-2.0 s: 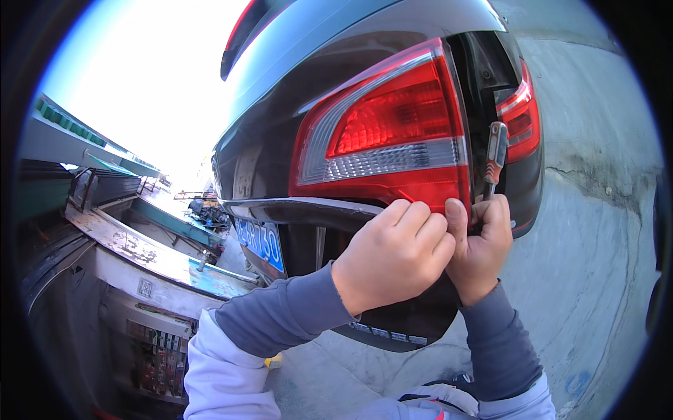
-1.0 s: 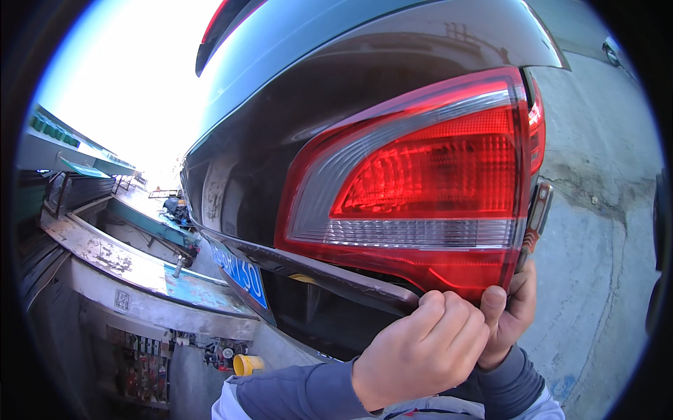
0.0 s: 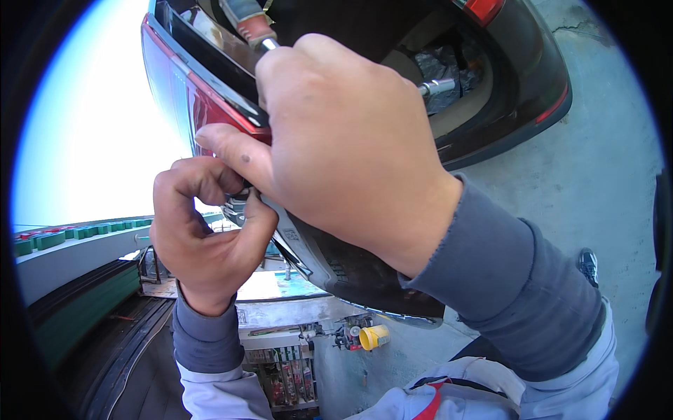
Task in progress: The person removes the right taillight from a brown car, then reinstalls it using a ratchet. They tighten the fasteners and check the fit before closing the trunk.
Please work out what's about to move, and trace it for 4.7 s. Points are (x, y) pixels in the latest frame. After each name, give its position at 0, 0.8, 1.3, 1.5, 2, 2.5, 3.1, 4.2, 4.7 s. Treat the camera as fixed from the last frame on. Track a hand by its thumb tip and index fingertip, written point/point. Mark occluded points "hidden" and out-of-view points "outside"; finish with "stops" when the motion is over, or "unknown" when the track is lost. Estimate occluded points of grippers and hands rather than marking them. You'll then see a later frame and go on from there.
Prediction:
brown car tailgate: (200, 121) (156, 63) (153, 59) (148, 63) (154, 71) (143, 183) (176, 188) (192, 188) (194, 182)
ratchet wrench with socket extension: (265, 40) (203, 52) (196, 55) (193, 57) (205, 59) (244, 58) (270, 31) (282, 3) outside
left hand: (256, 193)/(216, 193) (220, 218)/(163, 198) (207, 233)/(154, 188) (213, 225)/(160, 188) (239, 220)/(183, 219) (216, 280)/(177, 259) (253, 223)/(209, 212) (254, 213)/(212, 210) (260, 210)/(214, 208)
right hand: (237, 139)/(275, 96) (212, 180)/(213, 141) (194, 192)/(196, 143) (190, 189)/(191, 149) (220, 187)/(220, 155) (215, 160)/(273, 132) (269, 123)/(330, 115) (291, 89)/(354, 80) (444, 30)/(484, 37)

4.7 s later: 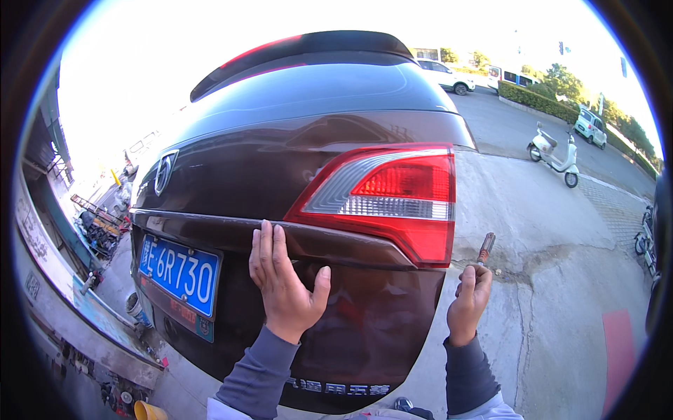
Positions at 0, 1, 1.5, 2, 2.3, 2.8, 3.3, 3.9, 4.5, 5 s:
brown car tailgate: (279, 189) (281, 190) (282, 195) (307, 215) (314, 221) (288, 197) (276, 191) (268, 201) stops
ratchet wrench with socket extension: (482, 260) (442, 347) (432, 340) (446, 351) (475, 350) (435, 375) (418, 349) (387, 370) (399, 347) (405, 337)
left hand: (322, 268)/(278, 228) (313, 265)/(275, 229) (307, 265)/(274, 229) (443, 348)/(429, 315) (449, 354)/(422, 362) (445, 367)/(414, 370) (445, 378)/(437, 350) (433, 359)/(419, 364) (438, 360)/(424, 361) (440, 361)/(427, 364)
right hand: (468, 271)/(465, 273) (433, 350)/(442, 345) (429, 344)/(432, 338) (450, 355)/(450, 350) (480, 358)/(475, 348) (440, 395)/(442, 372) (437, 361)/(423, 343) (420, 175)/(436, 205) (333, 164)/(363, 184) (322, 280)/(349, 273)

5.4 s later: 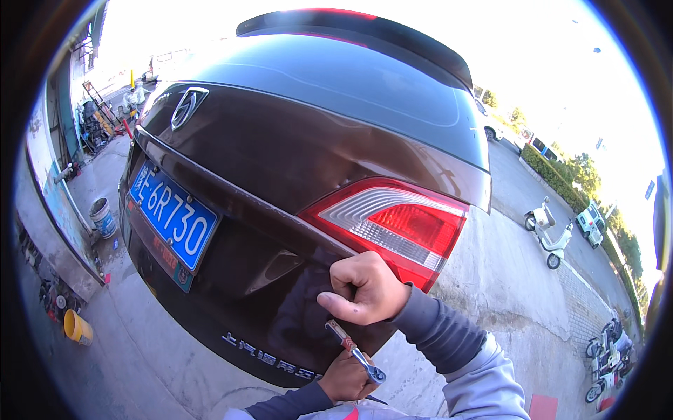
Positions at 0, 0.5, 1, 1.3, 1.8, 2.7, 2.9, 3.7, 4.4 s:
brown car tailgate: (289, 178) (281, 179) (271, 183) (268, 187) (268, 183) (269, 181) (266, 182) stops
ratchet wrench with socket extension: (353, 350) (348, 354) (336, 359) stops
left hand: (381, 385)/(369, 380) (376, 382)/(364, 376) (366, 382)/(355, 378) (366, 381)/(353, 378) (364, 378)/(354, 375) (359, 380)/(356, 372) stops
right hand: (325, 305)/(357, 301) (431, 304)/(432, 304) (358, 342)/(363, 329) (356, 347)/(361, 330) (357, 345)/(358, 331) (360, 343)/(355, 338) stops

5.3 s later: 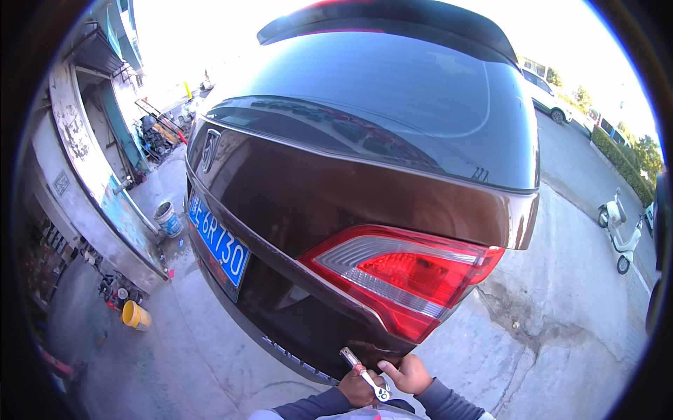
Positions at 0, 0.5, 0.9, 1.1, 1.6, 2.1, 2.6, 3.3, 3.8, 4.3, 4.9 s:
brown car tailgate: (305, 210) (305, 210) (300, 209) (301, 211) (307, 198) (311, 195) (314, 208) (325, 194) (325, 181) (299, 186) (290, 186)
ratchet wrench with socket extension: (364, 374) (360, 372) (357, 372) (354, 372) (346, 375) (346, 375) (345, 393) (340, 398) (338, 402) stops
left hand: (382, 395)/(377, 390) (381, 393)/(378, 387) (382, 393)/(376, 384) (384, 393)/(376, 385) (383, 392)/(371, 389) (382, 391)/(373, 391) (385, 403)/(377, 405) (381, 405)/(371, 406) stops
right hand: (379, 366)/(384, 353) (378, 366)/(381, 355) (377, 367)/(378, 360) (376, 368)/(379, 358) (373, 368)/(382, 344) (374, 362)/(386, 343) (381, 370)/(385, 351) (375, 374)/(382, 357) (370, 382)/(379, 363) (378, 410)/(371, 393) outside/(368, 413)

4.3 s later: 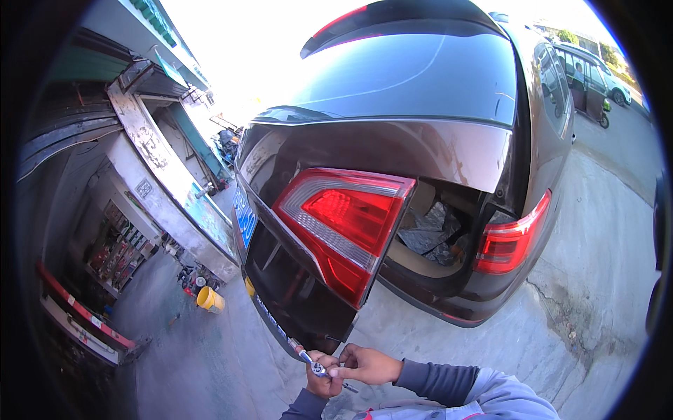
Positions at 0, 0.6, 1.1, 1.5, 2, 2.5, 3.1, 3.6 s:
brown car tailgate: (289, 168) (286, 169) (294, 168) (293, 168) (292, 162) (297, 162) (305, 160) (324, 157)
ratchet wrench with socket extension: (307, 358) (309, 362) (369, 369) (427, 380) (408, 230) hidden hidden hidden
left hand: (342, 371)/(339, 370) (352, 379)/(338, 374) (356, 389)/(331, 381) (357, 387)/(332, 381) (356, 385)/(330, 382) (352, 386)/(326, 382) (342, 388)/(323, 380) (360, 367)/(353, 364)
right hand: (332, 374)/(345, 363) (336, 399)/(339, 385) (370, 390)/(384, 387) (434, 383)/(440, 382) (409, 240)/(409, 232) (398, 368)/(402, 367) (348, 367)/(351, 356) (303, 390)/(308, 380)

